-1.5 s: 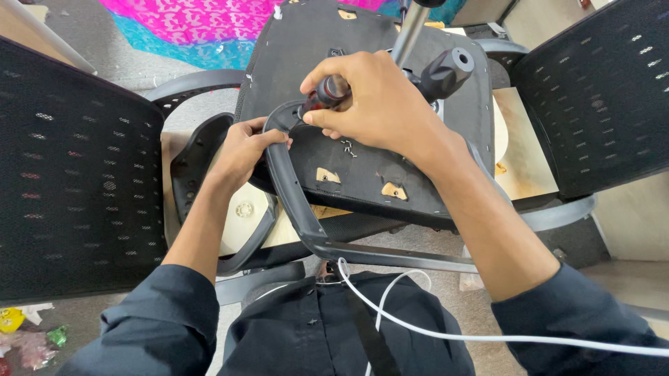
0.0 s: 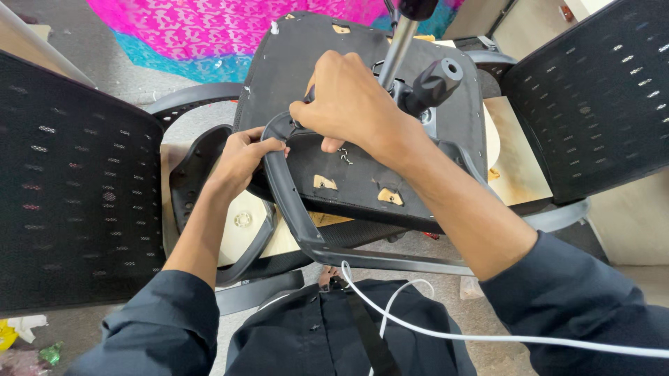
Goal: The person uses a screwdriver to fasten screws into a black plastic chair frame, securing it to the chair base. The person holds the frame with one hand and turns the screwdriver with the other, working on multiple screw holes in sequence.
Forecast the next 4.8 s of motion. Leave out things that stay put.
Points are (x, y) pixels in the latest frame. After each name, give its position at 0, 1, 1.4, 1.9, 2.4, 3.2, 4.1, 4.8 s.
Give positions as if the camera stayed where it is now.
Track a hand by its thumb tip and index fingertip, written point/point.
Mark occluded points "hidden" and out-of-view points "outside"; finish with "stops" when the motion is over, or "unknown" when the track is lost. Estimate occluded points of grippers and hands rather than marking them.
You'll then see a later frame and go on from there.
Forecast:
red and black screwdriver: (309, 100) (295, 126) (306, 129) (302, 121) (306, 129) (314, 115) (304, 116) (306, 126)
right hand: (304, 103)/(324, 114) (298, 130)/(326, 134) (335, 133)/(304, 122) (315, 130)/(326, 136) (327, 134)/(302, 119) (299, 127)/(315, 116) (298, 120)/(310, 115) (310, 117)/(324, 128)

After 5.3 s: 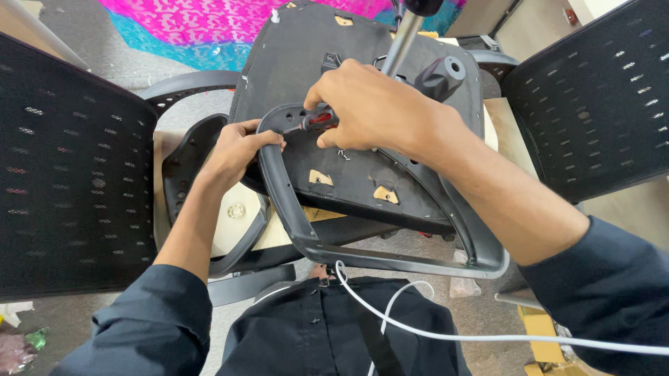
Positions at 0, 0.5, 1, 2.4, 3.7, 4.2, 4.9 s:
right hand: (319, 141)/(308, 104) (304, 134)/(307, 115) (311, 118)/(332, 123) (326, 129)/(302, 106) (322, 134)/(312, 112) (316, 121)/(329, 134) (309, 135)/(312, 115)

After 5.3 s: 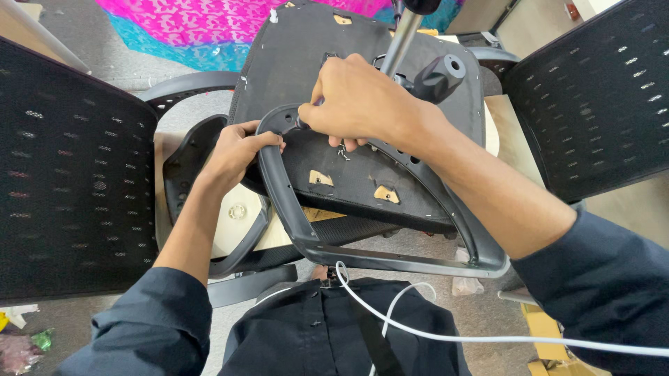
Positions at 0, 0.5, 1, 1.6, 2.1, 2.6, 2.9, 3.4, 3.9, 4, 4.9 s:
red and black screwdriver: (305, 118) (308, 119) (305, 129) (308, 131) (301, 132) (306, 116) (303, 114) (309, 118) stops
right hand: (312, 111)/(324, 120) (315, 132)/(310, 110) (312, 115)/(331, 141) (320, 146)/(315, 127) (309, 132)/(327, 143) (305, 131)/(303, 102) (302, 112)/(314, 113) (293, 112)/(319, 93) (308, 137)/(311, 113) (303, 128)/(316, 113) (315, 134)/(315, 113)

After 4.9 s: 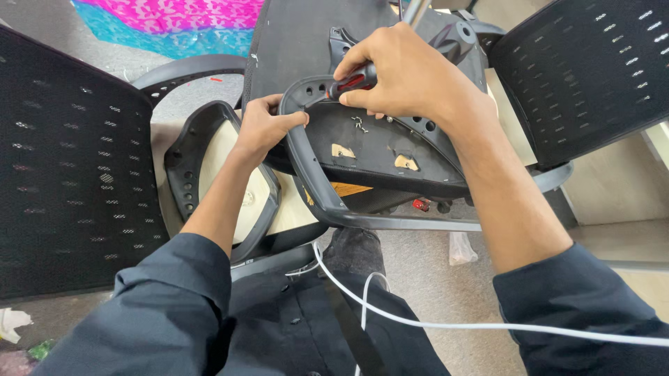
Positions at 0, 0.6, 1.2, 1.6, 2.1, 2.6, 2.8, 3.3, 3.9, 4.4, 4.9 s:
right hand: (351, 100)/(347, 80) (350, 84)/(354, 90) (350, 94)/(345, 76) (340, 72)/(354, 76) (351, 91)/(346, 71) (344, 83)/(351, 86) (338, 83)/(347, 70) (344, 89)/(340, 75) (354, 97)/(330, 74) (348, 95)/(340, 78) (357, 91)/(333, 78)

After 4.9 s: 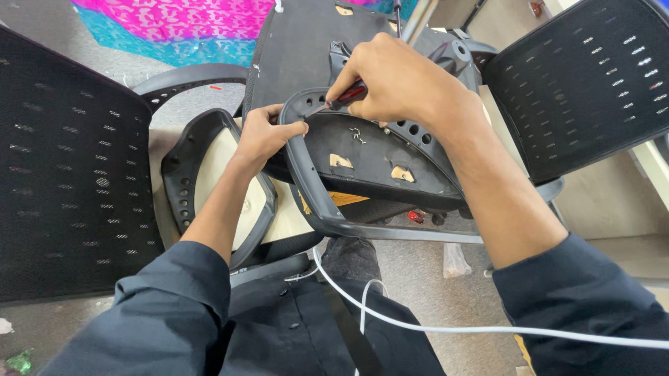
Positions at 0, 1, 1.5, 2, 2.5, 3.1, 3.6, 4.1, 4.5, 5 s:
black plastic armrest frame: (311, 184) (310, 185) (311, 184) (312, 183) (312, 184) (310, 181) (306, 183) (306, 191) (308, 203) (294, 189)
red and black screwdriver: (342, 99) (338, 101) (336, 98) (343, 88) (338, 97) (361, 117) (376, 156) (384, 167) (387, 170) (389, 170)
left hand: (303, 129)/(300, 117) (302, 130)/(299, 116) (302, 129)/(298, 116) (303, 129)/(301, 116) (302, 130)/(301, 118) (303, 127)/(301, 119) (303, 128)/(298, 111) (299, 128)/(280, 98) (328, 130)/(332, 111) (355, 149)/(355, 141)
right hand: (356, 103)/(332, 91) (347, 113)/(334, 96) (345, 90)/(343, 96) (349, 96)/(342, 81) (342, 89)/(354, 98) (367, 110)/(371, 115) (389, 157)/(385, 152) (415, 155)/(400, 170) (423, 158)/(398, 172) (423, 159)/(399, 172)

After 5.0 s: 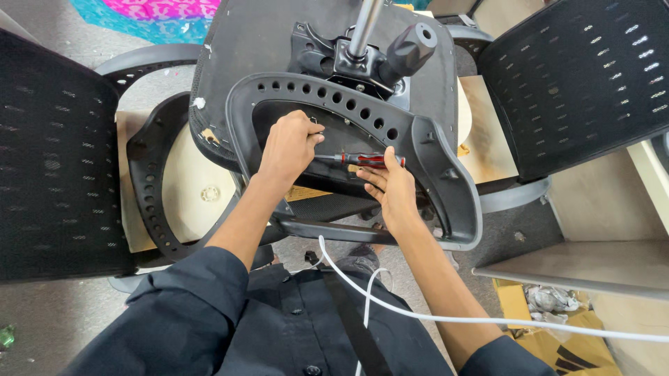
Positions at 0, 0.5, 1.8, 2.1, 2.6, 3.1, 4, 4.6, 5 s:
black plastic armrest frame: (256, 175) (255, 172) (255, 170) (256, 170) (256, 169) (256, 168) (263, 172) (224, 172) (219, 166)
red and black screwdriver: (358, 159) (360, 158) (399, 150) (398, 148) (397, 146) (398, 147) (435, 144) (428, 135) (425, 145)
small metal screw: hidden hidden (326, 131) (328, 130) (325, 128) (325, 123) (370, 121) (355, 112) (355, 134)
left hand: (321, 136)/(321, 128) (311, 133)/(316, 129) (316, 127)/(322, 123) (319, 130)/(324, 124) (319, 125)/(323, 120) (317, 117)/(325, 121) (278, 163)/(278, 177) (227, 151)/(239, 167) (222, 139)/(231, 162)
right hand: (392, 148)/(369, 162) (395, 149)/(379, 160) (446, 150)/(427, 153) (444, 149)/(426, 149) (430, 154)/(428, 142) (427, 159)/(428, 144) (462, 148)/(464, 139) (461, 141)/(460, 132) (448, 144)/(452, 135)

